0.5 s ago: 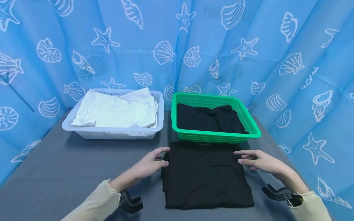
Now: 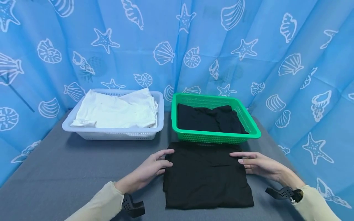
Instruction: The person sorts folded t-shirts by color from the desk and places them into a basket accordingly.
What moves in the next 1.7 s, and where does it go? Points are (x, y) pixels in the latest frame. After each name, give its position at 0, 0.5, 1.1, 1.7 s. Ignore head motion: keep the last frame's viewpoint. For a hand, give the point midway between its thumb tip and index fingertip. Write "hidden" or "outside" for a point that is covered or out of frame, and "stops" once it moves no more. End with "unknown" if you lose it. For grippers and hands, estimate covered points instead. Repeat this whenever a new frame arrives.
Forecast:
left hand: (176, 156) (182, 159) (182, 167) (182, 166)
right hand: (239, 158) (227, 168) stops

